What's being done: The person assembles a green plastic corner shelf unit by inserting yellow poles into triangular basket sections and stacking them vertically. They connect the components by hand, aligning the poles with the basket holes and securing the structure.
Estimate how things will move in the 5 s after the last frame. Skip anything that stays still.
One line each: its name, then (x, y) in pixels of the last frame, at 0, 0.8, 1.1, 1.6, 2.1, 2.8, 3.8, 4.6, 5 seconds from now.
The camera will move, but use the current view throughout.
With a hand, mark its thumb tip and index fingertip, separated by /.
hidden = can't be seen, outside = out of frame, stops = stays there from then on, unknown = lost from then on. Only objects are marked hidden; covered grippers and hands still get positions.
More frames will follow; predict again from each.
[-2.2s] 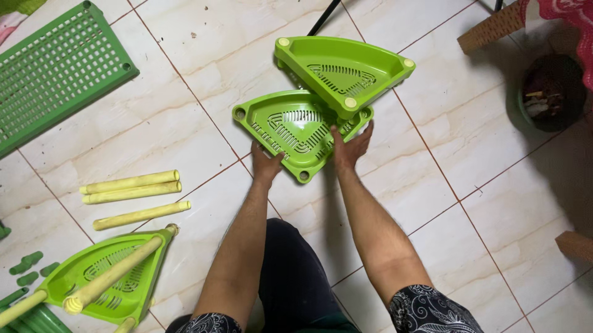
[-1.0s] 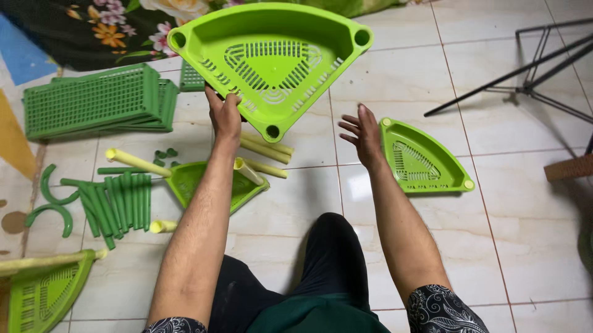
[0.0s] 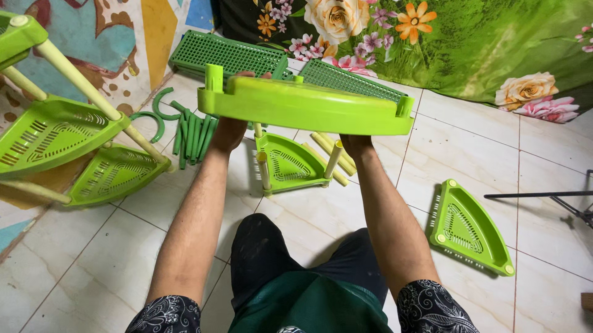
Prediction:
green triangular basket with open corner holes: (306, 104) (322, 79) (314, 77) (347, 103) (329, 124) (312, 134) (310, 133) stops
green shelf base with three yellow poles: (289, 164) (289, 164) (289, 164) (293, 161) (292, 173) (292, 173) (284, 177) (285, 174) (283, 170)
left hand: (256, 99)/(254, 79) (255, 89)/(271, 90) (255, 84)/(266, 81) (284, 168)/(278, 157) (276, 145)/(281, 141) (272, 137)/(267, 135) (247, 144)/(241, 126) (248, 133)/(230, 121) (307, 184)/(294, 179)
right hand: (348, 108)/(344, 105) (332, 67)/(339, 93) (353, 83)/(350, 92) (382, 115)/(375, 123) (365, 132)/(358, 140) (347, 142)/(342, 148) (351, 140)/(346, 146) (345, 136)/(339, 144) (345, 138)/(343, 143)

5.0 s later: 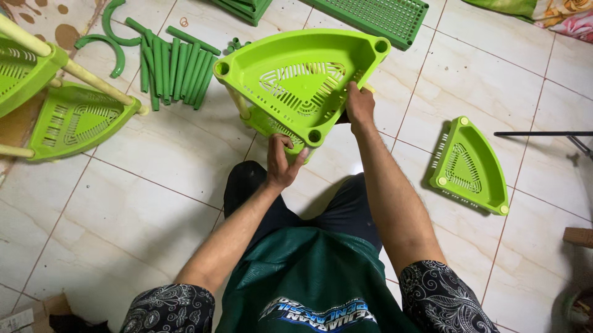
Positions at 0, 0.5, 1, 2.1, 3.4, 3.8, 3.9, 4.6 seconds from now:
green triangular basket with open corner holes: (302, 85) (307, 83) (318, 83) (290, 87) (299, 93) (301, 99) (297, 97) (299, 73)
green shelf base with three yellow poles: (276, 130) (304, 146) (332, 135) (336, 128) (274, 118) stops
left hand: (305, 149)/(290, 142) (282, 124)/(293, 114) (312, 111)/(293, 100) (384, 65)/(372, 53) (258, 46)/(231, 48) (254, 50)/(230, 70) (255, 52)/(230, 71) (229, 45)/(224, 42)
right hand: (352, 84)/(348, 89) (345, 85)/(348, 93) (374, 86)/(386, 80) (353, 86)/(360, 75) (337, 26)/(363, 9) (348, 25)/(380, 3) (337, 31)/(369, 6) (278, 98)/(299, 66)

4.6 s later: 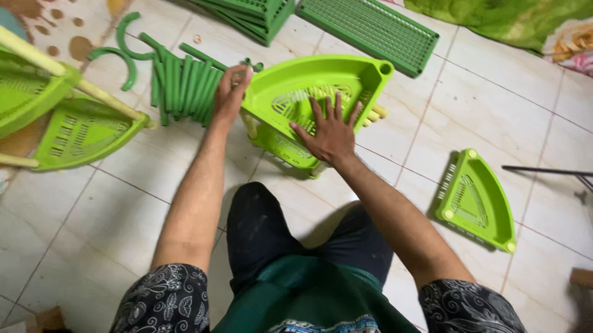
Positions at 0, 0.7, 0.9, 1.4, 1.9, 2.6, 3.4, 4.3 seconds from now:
green triangular basket with open corner holes: (313, 106) (324, 125) (328, 110) (315, 126) (315, 93) (316, 96) outside outside
green shelf base with three yellow poles: (285, 150) (265, 145) (284, 116) (304, 133) (304, 133) (301, 153) (338, 201) (418, 255)
left hand: (249, 77)/(244, 72) (270, 137)/(252, 105) (266, 112)/(247, 76) (264, 90)/(255, 94) (262, 72)/(251, 77) (259, 110)/(253, 99) (262, 28)/outside (322, 24)/outside
right hand: (292, 129)/(314, 100) (214, 88)/(235, 58) (270, 51)/(289, 24) (364, 62)/(380, 55) (291, 129)/(317, 88) (321, 163)/(333, 147) (386, 85)/(387, 80) (300, 115)/(323, 73)

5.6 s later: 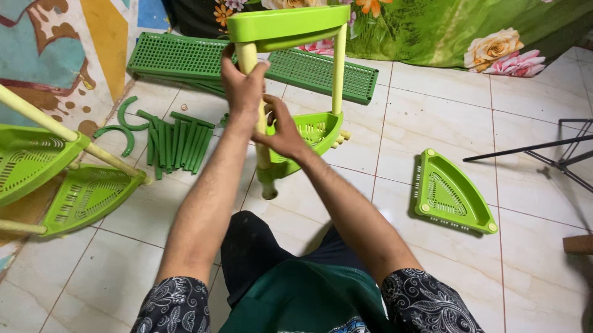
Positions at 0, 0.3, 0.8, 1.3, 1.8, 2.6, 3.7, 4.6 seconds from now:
green triangular basket with open corner holes: (289, 25) (274, 32) hidden hidden hidden (258, 104) (253, 97) (253, 97)
green shelf base with three yellow poles: (301, 139) (271, 147) (279, 154) (279, 173) (286, 168) (270, 158) (274, 150) (274, 150)
yellow pole: (344, 134) (344, 134) (344, 134) (344, 134) (344, 134) (344, 134) (351, 49) (313, 48)
left hand: (266, 64)/(240, 43) (207, 66)/(202, 54) (171, 54)/(171, 47) unknown
right hand: (254, 136)/(263, 99) (356, 85)/(382, 70) (341, 65)/(345, 73) (341, 58)/(340, 72) (362, 69)/(358, 79) (314, 141)/(317, 133) (341, 143)/(348, 119) (356, 127)/(354, 126)

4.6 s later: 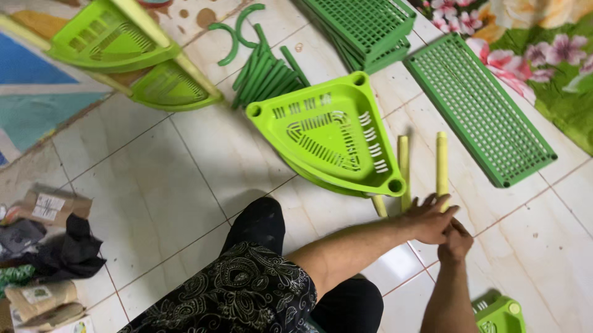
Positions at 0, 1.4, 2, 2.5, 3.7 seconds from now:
green triangular basket with open corner holes: (329, 137) (329, 137) (329, 137) (329, 137) (335, 118)
yellow pole: (442, 171) (329, 194) (405, 229) (414, 260) (502, 193)
left hand: (442, 238)/(456, 208) (300, 149)/(306, 123) (437, 120)/(453, 105) (381, 132)/(399, 132) (407, 178)/(416, 154)
right hand: (447, 216)/(447, 210) (468, 173)/(458, 169) (425, 247)/(405, 235) (421, 252)/(466, 271) (493, 151)/(551, 147)

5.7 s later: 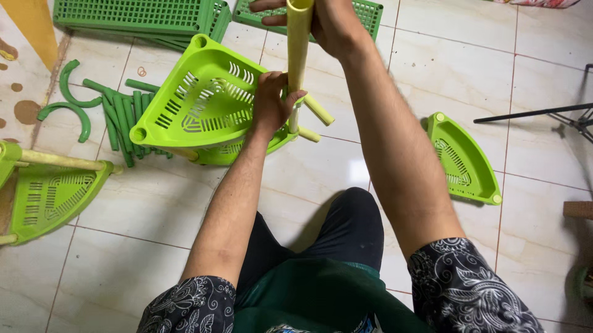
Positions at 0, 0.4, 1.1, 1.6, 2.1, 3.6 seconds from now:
green triangular basket with open corner holes: (206, 102) (211, 99) (210, 91) (203, 90) stops
yellow pole: (297, 48) (293, 17) stops
yellow pole: (307, 134) (310, 123) (307, 118) (338, 92) (310, 122) (231, 148)
left hand: (305, 92)/(294, 80) (303, 90)/(284, 62) (292, 92)/(273, 72) (326, 62)/(331, 49) (300, 125)/(305, 94) unknown
right hand: outside (317, 137)/(323, 119) (319, 144)/(320, 146) (337, 147)/(338, 143) (311, 128)/(303, 110) (239, 119)/(236, 125)

